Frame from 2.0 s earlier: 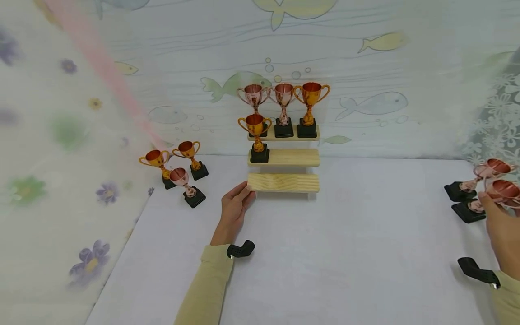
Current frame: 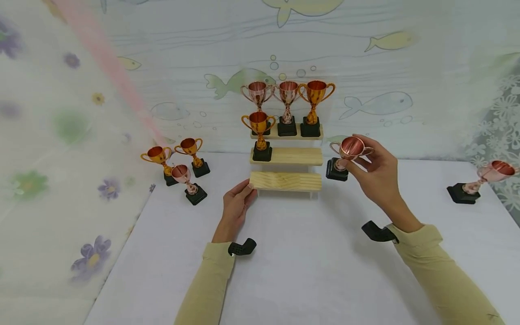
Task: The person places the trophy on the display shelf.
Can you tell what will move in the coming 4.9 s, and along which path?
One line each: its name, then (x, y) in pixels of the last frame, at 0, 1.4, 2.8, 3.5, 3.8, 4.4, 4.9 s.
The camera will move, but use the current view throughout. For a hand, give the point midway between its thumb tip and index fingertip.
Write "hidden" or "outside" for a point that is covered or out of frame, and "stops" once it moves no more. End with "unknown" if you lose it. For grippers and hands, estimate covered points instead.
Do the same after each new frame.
rose-gold trophy with black base: (344, 158) (289, 136) stops
rose-gold trophy with black base: (480, 182) (480, 182) (480, 182) (480, 182) (479, 182) (477, 181) (454, 177)
right hand: (344, 150) (285, 124) (370, 135) unknown

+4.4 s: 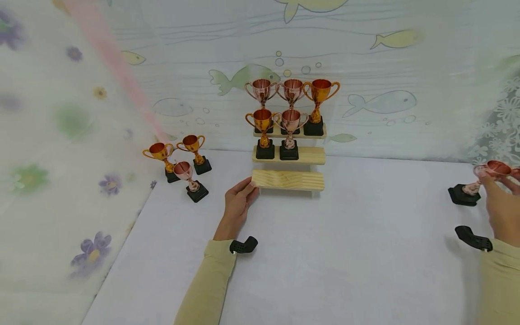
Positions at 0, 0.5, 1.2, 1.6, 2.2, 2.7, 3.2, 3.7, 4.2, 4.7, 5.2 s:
rose-gold trophy with black base: (480, 182) (458, 178) (426, 169) (414, 163) (390, 153) (352, 151) (331, 145) (324, 141) (318, 137) stops
right hand: (499, 170) (469, 161) (429, 154) (416, 150) (391, 139) (351, 138) (331, 132) (324, 127) (316, 122) (313, 120) (323, 129)

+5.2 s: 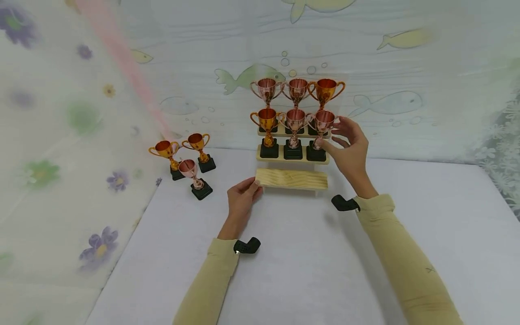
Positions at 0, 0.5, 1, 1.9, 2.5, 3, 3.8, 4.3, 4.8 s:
rose-gold trophy with black base: (194, 180) (194, 180) (194, 180) (195, 180) (200, 186) (219, 193) (300, 177) (315, 169) (320, 165)
left hand: (256, 180) (233, 188) (176, 179) (189, 164) (197, 175) (213, 180) (301, 165) (319, 155) (324, 151)
right hand: (327, 129) (329, 180) (322, 186) stops

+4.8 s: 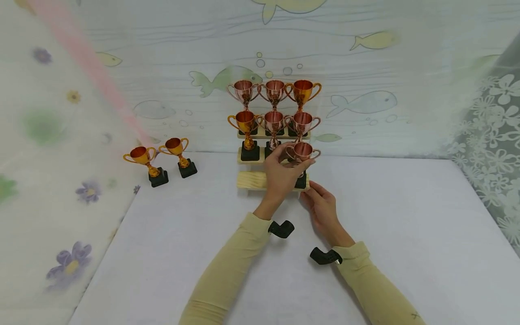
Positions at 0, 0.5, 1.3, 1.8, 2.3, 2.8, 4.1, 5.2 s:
gold trophy with black base: (150, 166) (150, 166) (150, 166) (150, 166) (150, 166) (148, 165) (142, 182) (227, 189)
left hand: (304, 152) (305, 151) (286, 168) (205, 205) (137, 171) (136, 155) (134, 171) (224, 177)

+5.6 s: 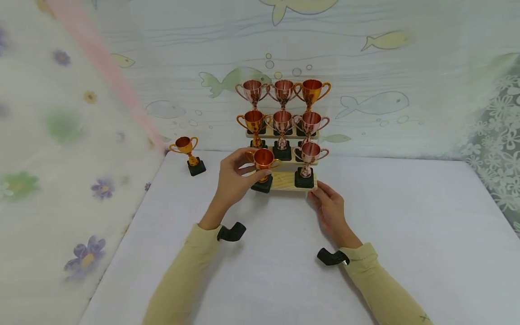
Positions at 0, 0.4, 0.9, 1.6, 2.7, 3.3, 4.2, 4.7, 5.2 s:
gold trophy with black base: (262, 170) (280, 168) (282, 166) stops
gold trophy with black base: (190, 156) (190, 156) (190, 156) (190, 156) (190, 156) (190, 156) (190, 156) (192, 156) (205, 165)
left hand: (262, 162) (280, 158) (282, 155) (281, 153) (224, 186) (180, 164) (185, 144) (189, 147) (200, 155)

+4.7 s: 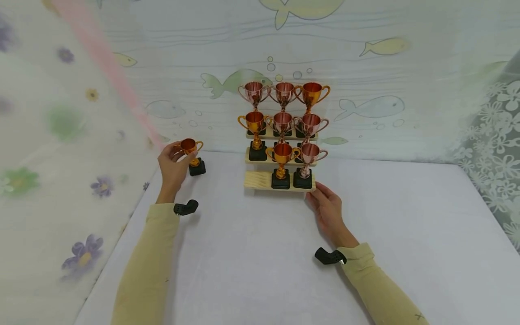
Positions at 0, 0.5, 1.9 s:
gold trophy with black base: (193, 156) (206, 165) hidden
left hand: (189, 147) (200, 155) unknown

